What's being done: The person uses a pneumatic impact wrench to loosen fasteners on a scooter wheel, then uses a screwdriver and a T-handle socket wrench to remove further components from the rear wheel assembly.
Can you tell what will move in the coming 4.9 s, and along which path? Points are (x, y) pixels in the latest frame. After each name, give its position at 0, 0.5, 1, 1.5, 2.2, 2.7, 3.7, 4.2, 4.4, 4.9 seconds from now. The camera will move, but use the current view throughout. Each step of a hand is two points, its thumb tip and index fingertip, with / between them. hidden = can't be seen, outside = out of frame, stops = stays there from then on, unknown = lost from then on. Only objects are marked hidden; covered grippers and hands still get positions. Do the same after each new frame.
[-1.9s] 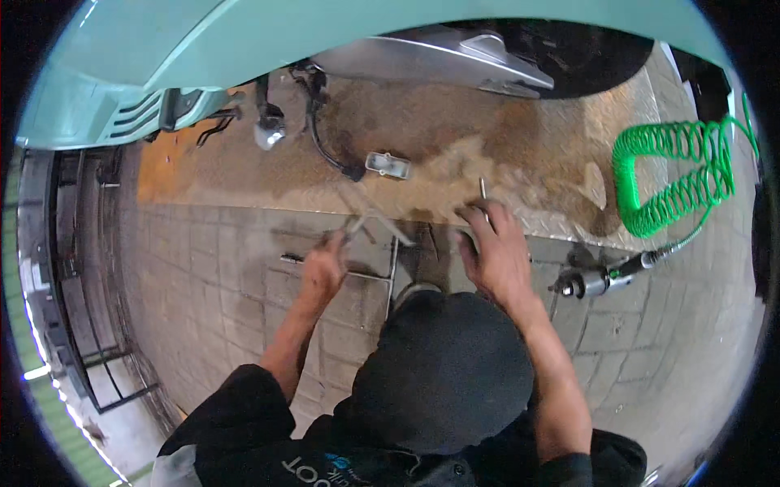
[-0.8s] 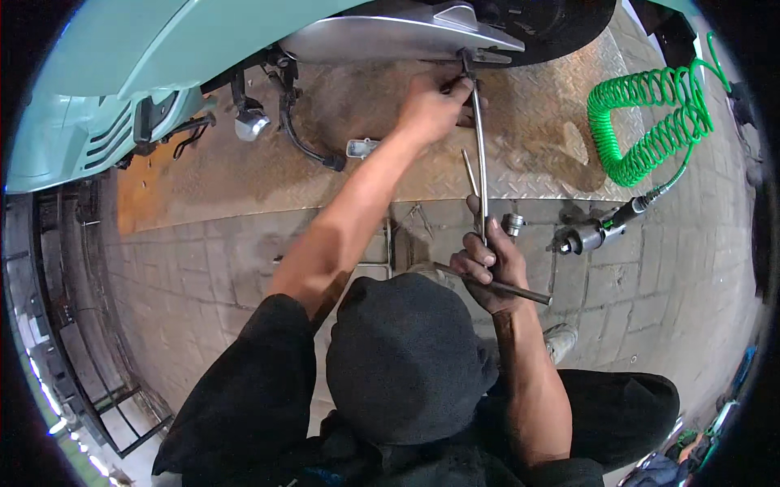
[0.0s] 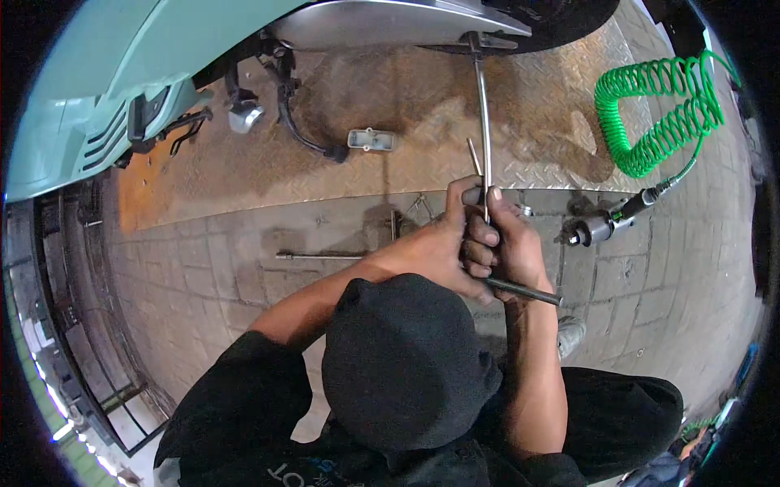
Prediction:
shiny silver T-handle socket wrench: (485, 164) (508, 169) (505, 157) (523, 153) (517, 148) (518, 159) (622, 228) (617, 251) (616, 245) (585, 252)
silver swingarm cover: (396, 24) (396, 24) (396, 24) (396, 24) (396, 24) (396, 24) (396, 24) (396, 24) (411, 28) (340, 65)
left hand: (489, 286)/(492, 206) (489, 196)/(487, 177) (489, 73)/(496, 78) (465, 48)/(481, 61) (461, 37)/(480, 41) (455, 37)/(470, 35) (451, 100)/(444, 113) (400, 102)/(387, 93) (421, 0)/(399, 19) (395, 68)/(326, 82)
right hand: (494, 192)/(470, 200) (503, 195)/(494, 200) (500, 166)/(492, 180) (498, 163)/(487, 179) (505, 157)/(496, 162) (499, 146)/(488, 162) (623, 237)/(618, 238) (618, 268)/(615, 268) (617, 260)/(614, 261) (594, 278)/(593, 269)

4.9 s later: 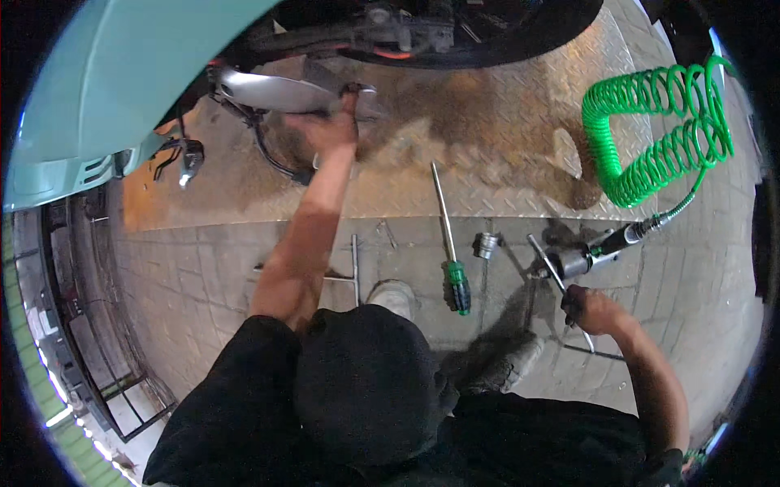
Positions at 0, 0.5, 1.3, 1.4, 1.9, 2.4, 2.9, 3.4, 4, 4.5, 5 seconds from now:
shiny silver T-handle socket wrench: (562, 287) (448, 202) (243, 201) (237, 193) stops
dark steel T-handle socket wrench: (335, 278) (335, 278) (335, 278) (335, 278) (315, 279) (475, 182) (446, 184) (448, 184) (433, 186) (428, 171) (434, 167)
left hand: (358, 91)/(294, 106) (393, 232)/(367, 201) (249, 199)/(249, 196) (244, 194)/(237, 189) (316, 285)/(315, 268) (370, 169)/(347, 145) (432, 87)/(437, 89) (434, 91)/(431, 89) (434, 82)/(417, 90) (396, 301)/(390, 265) (429, 293)/(428, 264)
right hand: (571, 314)/(572, 304) (473, 232)/(467, 228) (511, 220)/(515, 211) (519, 221)/(523, 213) (409, 259)/(414, 240) (457, 219)/(454, 208) (444, 215)/(421, 217) (459, 223)/(426, 226) (446, 240)/(414, 212) (433, 226)/(402, 205) (418, 221)/(405, 209)

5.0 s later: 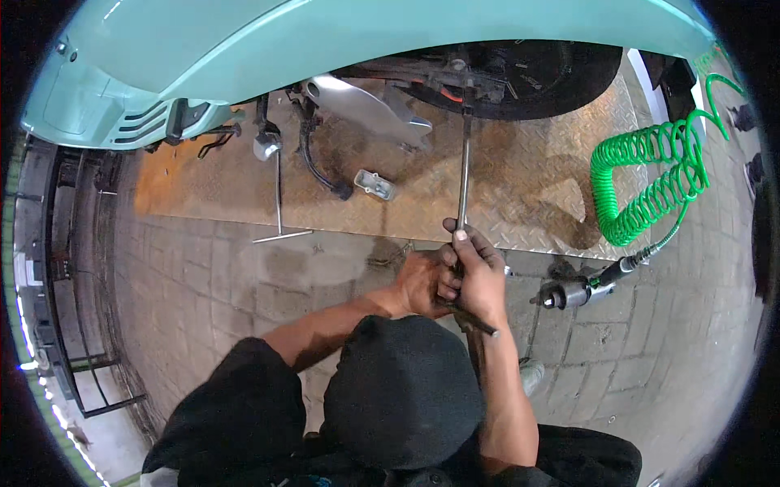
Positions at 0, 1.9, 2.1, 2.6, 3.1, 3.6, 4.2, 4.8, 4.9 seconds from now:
dark steel T-handle socket wrench: (464, 201) (480, 209) (453, 205) (452, 217) (455, 205) (461, 211) (468, 200) (459, 205) (455, 194)
left hand: (449, 311)/(450, 285) (461, 292)/(469, 241) (433, 305)/(450, 248) (446, 308)/(441, 252) (487, 308)/(510, 278) (325, 239)/(328, 219) (436, 240)/(470, 259) (454, 269)/(423, 248) (499, 301)/(454, 240)
right hand: (461, 235)/(449, 226) (471, 326)/(472, 289) (462, 317)/(462, 290) (479, 336)/(482, 302) (373, 312)/(368, 278) (472, 307)/(477, 284) (394, 360)/(383, 308) (476, 325)/(481, 300) (481, 327)/(486, 297)

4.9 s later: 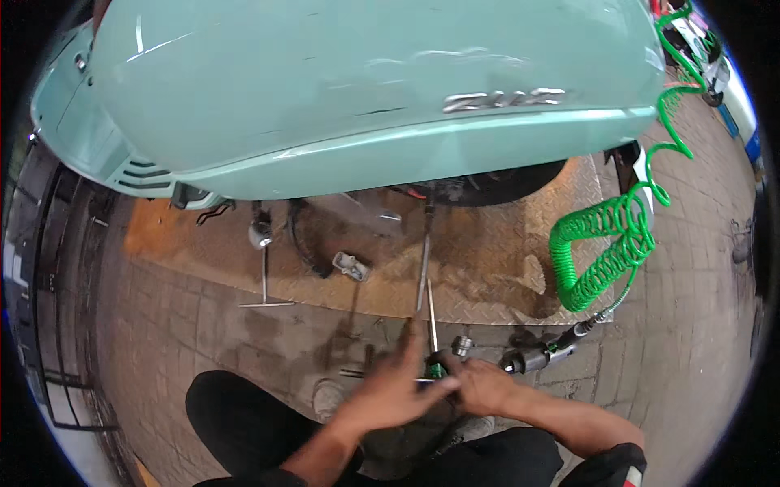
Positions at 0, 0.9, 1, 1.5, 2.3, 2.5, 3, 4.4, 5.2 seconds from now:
dark steel T-handle socket wrench: (422, 280) (444, 296) (432, 296) (431, 287) (417, 288) (420, 290) (415, 293) (417, 302) (418, 300)
left hand: (452, 370)/(416, 321) (433, 231)/(410, 228) (452, 206)/(426, 198) (446, 192)/(438, 203) (442, 191)/(443, 207) (441, 192)/(448, 207) (443, 194)/(452, 206) (447, 201)/(455, 213) (445, 191)/(460, 202)
right hand: (442, 392)/(448, 367) (424, 384)/(433, 374) (424, 388)/(443, 378) (427, 326)/(415, 321) (432, 311)/(417, 310) (431, 313)/(422, 313) (424, 308)/(421, 311) (434, 308)/(440, 312) (436, 300)/(429, 305)

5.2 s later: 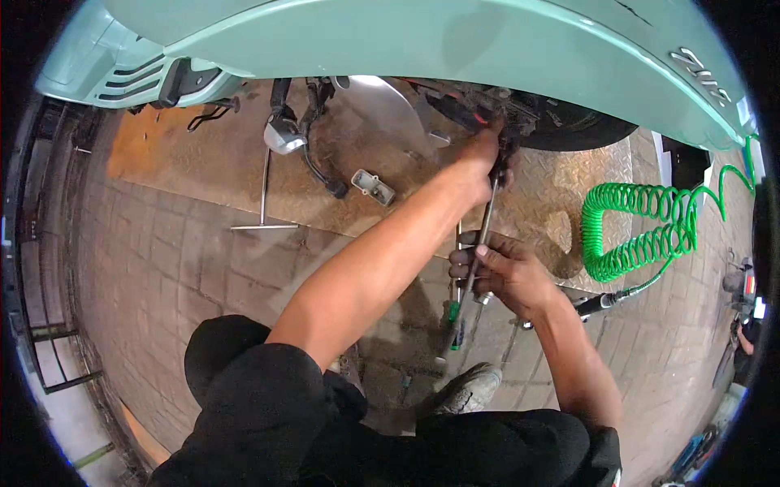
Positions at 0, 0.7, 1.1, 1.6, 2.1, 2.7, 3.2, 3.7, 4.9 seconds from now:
dark steel T-handle socket wrench: (481, 243) (492, 305) (536, 271) (527, 274) stops
green-handled screwdriver: (456, 292) (456, 292) (456, 292) (482, 271) (522, 172) (514, 128) (483, 157) (511, 144) (511, 183)
left hand: (499, 119)/(514, 135) (441, 139)/(438, 152) (371, 179)/(345, 183) (366, 176)/(330, 172) (366, 193)/(331, 196) (365, 226)/(337, 210) (367, 227)/(336, 207) (369, 227)/(338, 207) (297, 82)/(301, 82)
right hand: (482, 242)/(467, 246) (499, 327)/(494, 341) (507, 302)/(528, 283) (489, 315)/(492, 298) (538, 230)/(548, 225) (502, 148)/(521, 134) (462, 189)/(470, 202) (507, 177)/(524, 167) (530, 261)/(545, 244)

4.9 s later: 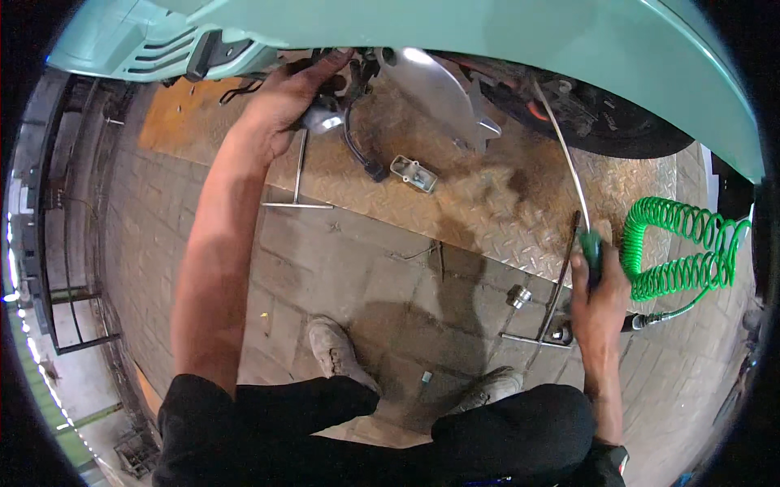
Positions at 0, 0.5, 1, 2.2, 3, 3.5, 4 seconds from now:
green-handled screwdriver: (576, 189) (575, 167) (576, 144) (580, 138) (565, 134) (561, 129) (567, 213)
left hand: (342, 50)/(346, 52) (348, 57)/(342, 58) (327, 61)/(321, 72) (340, 55)/(332, 55) (332, 57)/(321, 61) (333, 52)/(338, 59) (333, 39)/(345, 54)
right hand: (576, 273)/(594, 256) (595, 225)/(603, 216) (592, 178)/(603, 171) (603, 184)/(614, 170) (587, 174)/(603, 156) (590, 177)/(606, 161) (591, 281)/(601, 259)

